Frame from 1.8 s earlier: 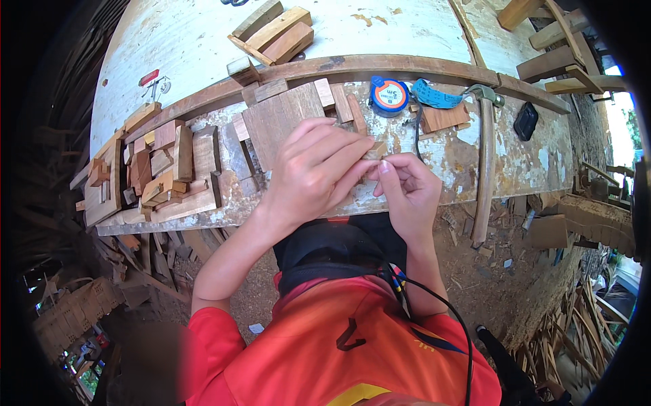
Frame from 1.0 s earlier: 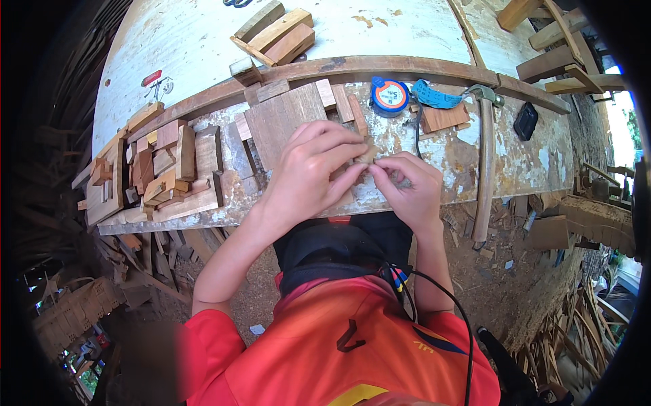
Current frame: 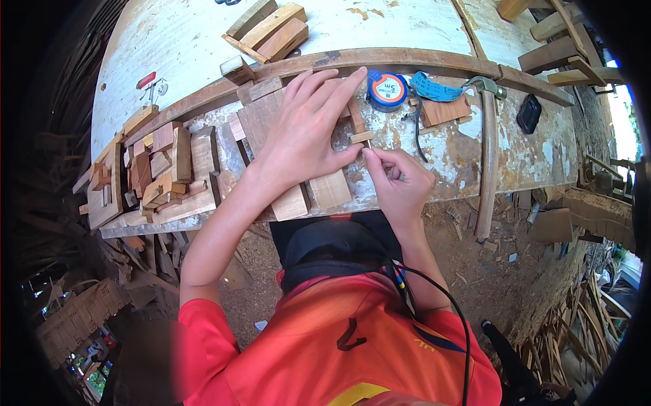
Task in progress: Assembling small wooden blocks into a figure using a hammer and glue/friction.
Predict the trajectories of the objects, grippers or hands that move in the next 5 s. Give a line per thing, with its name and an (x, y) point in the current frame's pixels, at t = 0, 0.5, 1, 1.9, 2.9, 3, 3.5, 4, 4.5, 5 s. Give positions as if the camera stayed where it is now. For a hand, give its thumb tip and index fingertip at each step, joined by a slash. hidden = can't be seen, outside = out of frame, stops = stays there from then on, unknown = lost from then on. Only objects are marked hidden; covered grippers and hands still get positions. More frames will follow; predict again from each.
small wooden block: (362, 136) (362, 136) (359, 137) (357, 137) (358, 136) (356, 137) (358, 136) (357, 136) (357, 137) (359, 152)
claw hammer with wooden handle: (490, 146) (490, 146) (490, 146) (490, 146) (490, 146) (490, 146) (491, 147) (532, 181) (430, 186) (400, 184)
wooden block figure: (285, 130) (285, 130) (285, 130) (285, 130) (285, 130) (285, 130) (285, 130) (285, 130) (285, 130) (283, 147)
small metal nail: (368, 144) (368, 144) (366, 144) (363, 144) (362, 145) (362, 147) (364, 146) (362, 147) (364, 146) (364, 163)
left hand: (351, 141)/(368, 69) (354, 140)/(363, 69) (351, 141)/(360, 71) (348, 142)/(360, 71) (350, 141)/(368, 79) (349, 140)/(367, 80) (348, 138)/(366, 81) (348, 140)/(364, 83) (349, 138)/(365, 84) (351, 154)/(364, 100)
right hand: (369, 153)/(374, 149) (367, 154)/(374, 151) (366, 154)/(372, 150) (361, 154)/(365, 151) (365, 154)/(367, 144) (408, 159)/(414, 146) (481, 160)/(503, 159) (496, 211)/(496, 189) (393, 224)/(393, 211) (375, 227)/(371, 211)

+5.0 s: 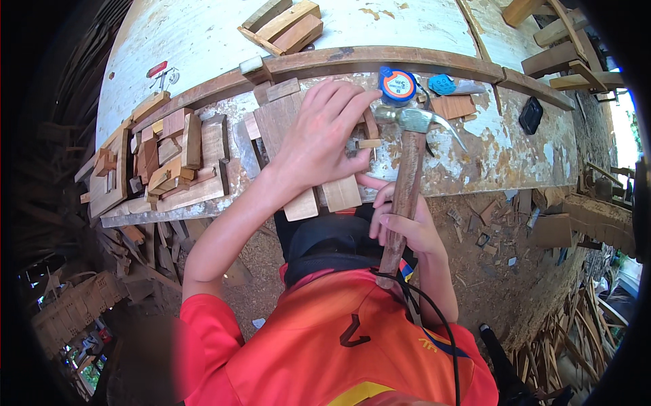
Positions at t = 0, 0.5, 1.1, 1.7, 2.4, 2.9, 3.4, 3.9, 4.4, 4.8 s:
small wooden block: (370, 143) (370, 152) (369, 137) (346, 102) (327, 92) (329, 93) (328, 93) (325, 95) (324, 94) (320, 92)
claw hammer with wooden handle: (410, 173) (482, 194) (438, 152) (421, 131) (391, 98) (393, 100) (387, 97) stops
wooden block figure: (297, 135) (302, 148) (299, 147) (292, 151) stops
left hand: (361, 145)/(377, 93) (361, 156)/(371, 113) (362, 142)/(358, 101) (345, 111)/(325, 88) (333, 99)/(316, 86) (333, 99)/(317, 85) (332, 98)/(322, 79) (328, 109)/(323, 83) (324, 106)/(319, 81) (321, 104)/(314, 82)
right hand: (382, 218)/(379, 202) (441, 222)/(445, 208) (438, 171)/(448, 159) (402, 138)/(395, 138) (378, 98)/(362, 95) (383, 104)/(365, 103) (380, 91)/(368, 100) (378, 91)/(366, 101) (377, 90)/(354, 100) (377, 87)/(364, 96)

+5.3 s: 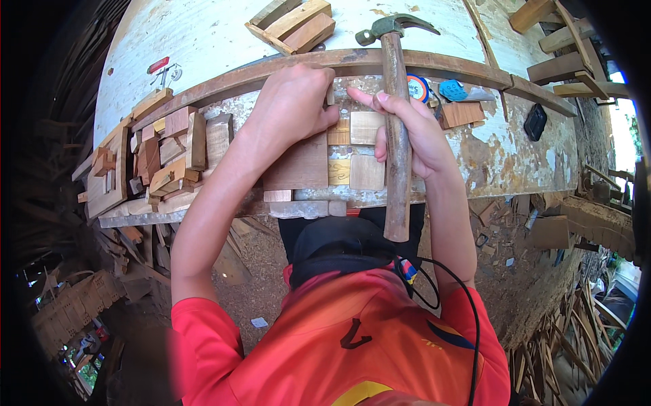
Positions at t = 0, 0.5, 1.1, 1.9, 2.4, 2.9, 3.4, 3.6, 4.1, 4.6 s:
small wooden block: (331, 95) (327, 95) (323, 94) (322, 95) (296, 100) (285, 141) (290, 158) (226, 174) (257, 196) (250, 193)
claw hammer with wooden handle: (397, 101) (392, 100) (389, 100) (385, 99) (404, 115) (443, 165) (445, 169) (450, 170) (438, 164) (450, 163)
wooden block figure: (296, 157) (295, 158) (293, 156) (293, 156) (297, 149) (326, 149) (327, 149) (321, 146) stops
left hand: (329, 107)/(323, 86) (328, 107)/(321, 85) (324, 106)/(318, 81) (320, 107)/(317, 83) (298, 113)/(287, 85) (286, 159)/(275, 124) (291, 175)/(277, 143) (232, 184)/(222, 159) (243, 204)/(253, 177) (243, 205)/(240, 176)
right hand: (382, 95)/(367, 96) (374, 93)/(358, 92) (370, 93)/(352, 93) (368, 94)/(355, 100) (387, 117)/(371, 120) (430, 177)/(421, 182) (434, 170)/(421, 173) (436, 178)/(423, 180) (420, 169)/(410, 171) (429, 168)/(422, 164)

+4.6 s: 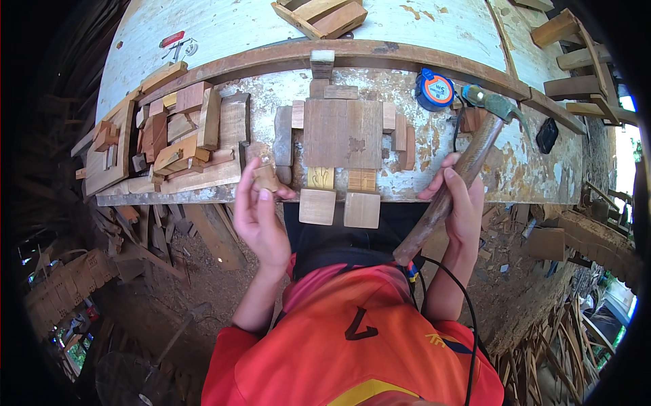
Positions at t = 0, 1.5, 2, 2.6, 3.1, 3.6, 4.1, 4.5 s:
small wooden block: (265, 178) (332, 119) (321, 116) (322, 116) (324, 118) (326, 115) (267, 141) (265, 140)
claw hammer with wooden handle: (468, 165) (460, 153) (461, 153) (470, 157) (395, 179) (390, 157) (516, 169) (540, 154)
left hand: (257, 190)/(255, 159) (319, 129)/(320, 113) (312, 128)/(312, 98) (312, 129)/(314, 87) (311, 129)/(311, 78) (316, 128)/(314, 72) (266, 156)/(254, 137) (268, 156)/(256, 146)
right hand: (447, 169)/(440, 164) (439, 164)/(436, 159) (439, 165)/(436, 158) (453, 170)/(448, 153) (394, 214)/(378, 175) (394, 200)/(367, 160) (511, 182)/(503, 154) (530, 167)/(541, 160)

